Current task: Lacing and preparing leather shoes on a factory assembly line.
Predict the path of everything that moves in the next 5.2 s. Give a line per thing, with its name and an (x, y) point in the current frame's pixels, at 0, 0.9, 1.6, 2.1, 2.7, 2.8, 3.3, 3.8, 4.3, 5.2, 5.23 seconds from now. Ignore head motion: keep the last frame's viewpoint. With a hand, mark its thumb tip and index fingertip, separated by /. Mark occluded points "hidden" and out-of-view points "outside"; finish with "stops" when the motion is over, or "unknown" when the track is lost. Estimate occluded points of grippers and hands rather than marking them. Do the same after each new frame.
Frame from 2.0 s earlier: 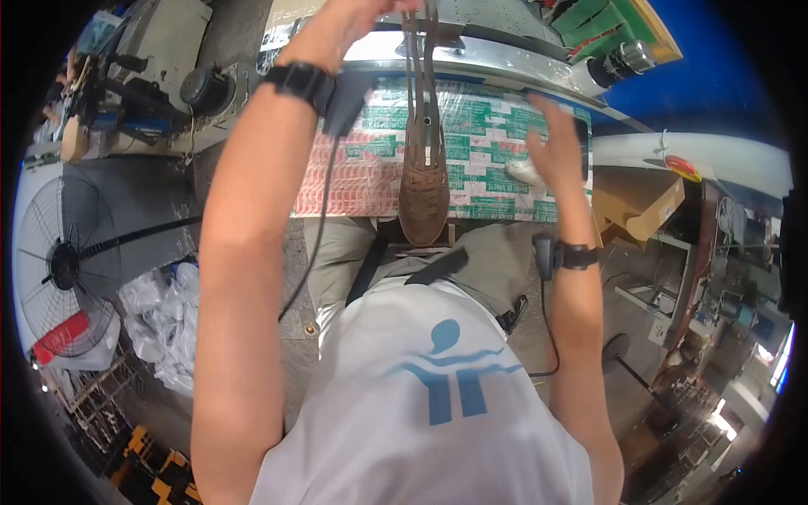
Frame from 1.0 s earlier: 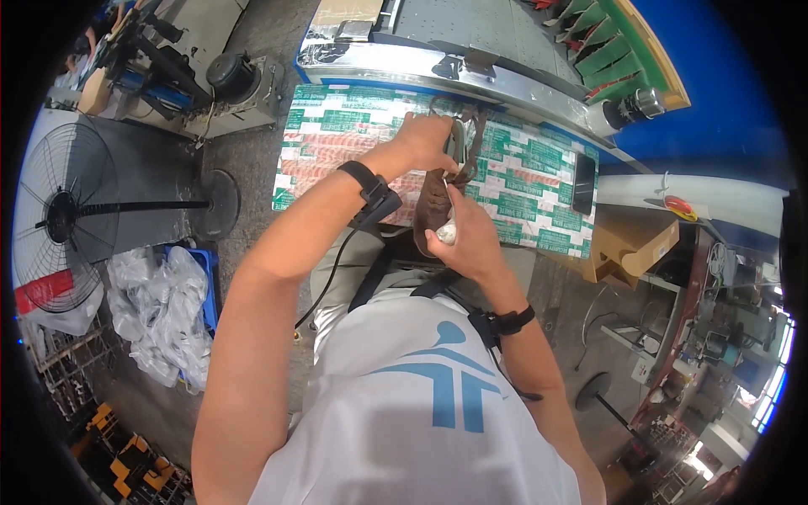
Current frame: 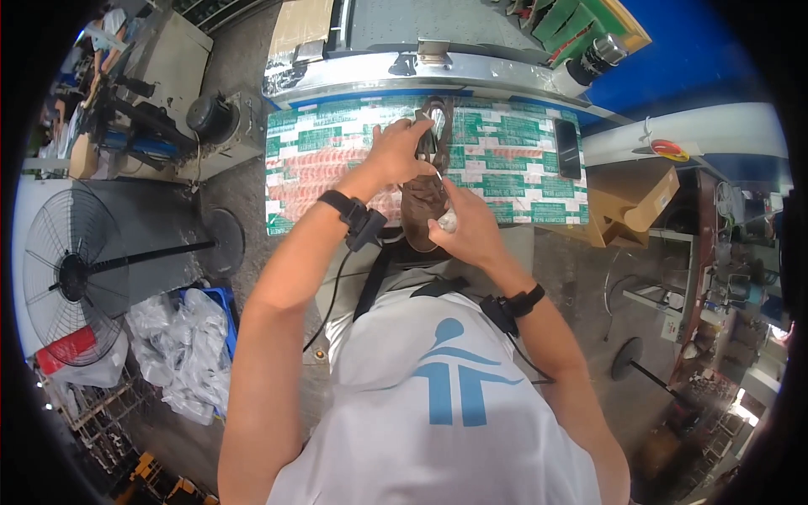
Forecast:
brown leather lace-up shoe: (425, 183) (430, 189) (422, 185) (428, 187) (422, 165) (429, 166) (300, 15) (289, 10) stops
small white squeeze bottle: (447, 221) (457, 249) (427, 231) (461, 242) (488, 183) (488, 183) (487, 184) (486, 185) (485, 186) (517, 156) (516, 155)
left hand: (430, 172)/(428, 122) (427, 170)/(428, 126) (429, 172)/(431, 127) (428, 165)/(428, 123) (315, 151)/(291, 133) (325, 151)/(302, 133) (324, 157)/(300, 138) (324, 159)/(301, 138) (311, 162)/(287, 142) (321, 153)/(297, 136) (321, 153)/(297, 136)
right hand: (433, 224)/(446, 179) (440, 259)/(457, 212) (415, 235)/(426, 188) (440, 257)/(446, 211) (408, 198)/(449, 164) (421, 201)/(455, 171) (324, 23)/outside (382, 55)/(378, 28) (487, 200)/(502, 178) (519, 165)/(532, 147) (519, 164)/(532, 146)

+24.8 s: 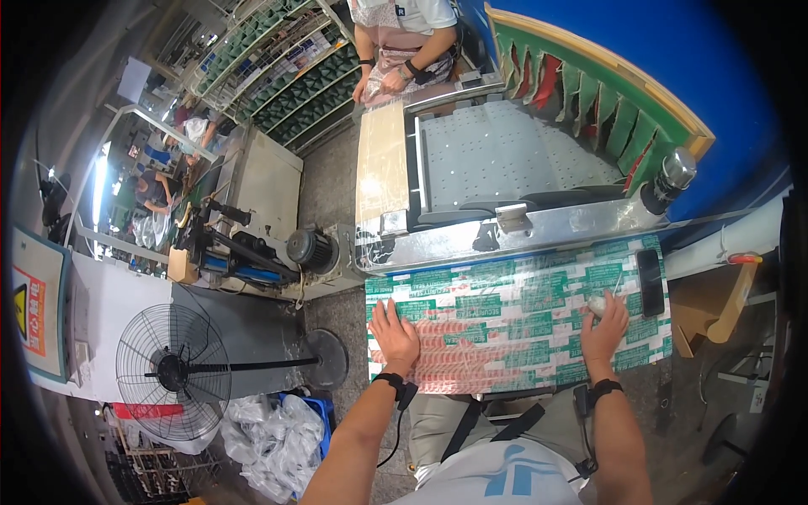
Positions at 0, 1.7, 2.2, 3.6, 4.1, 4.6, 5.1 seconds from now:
right hand: (594, 315)/(610, 292) (594, 316)/(610, 292) (594, 315)/(609, 292) (593, 316)/(609, 293) (593, 315)/(609, 293) (591, 307)/(611, 282) (575, 344)/(584, 318)

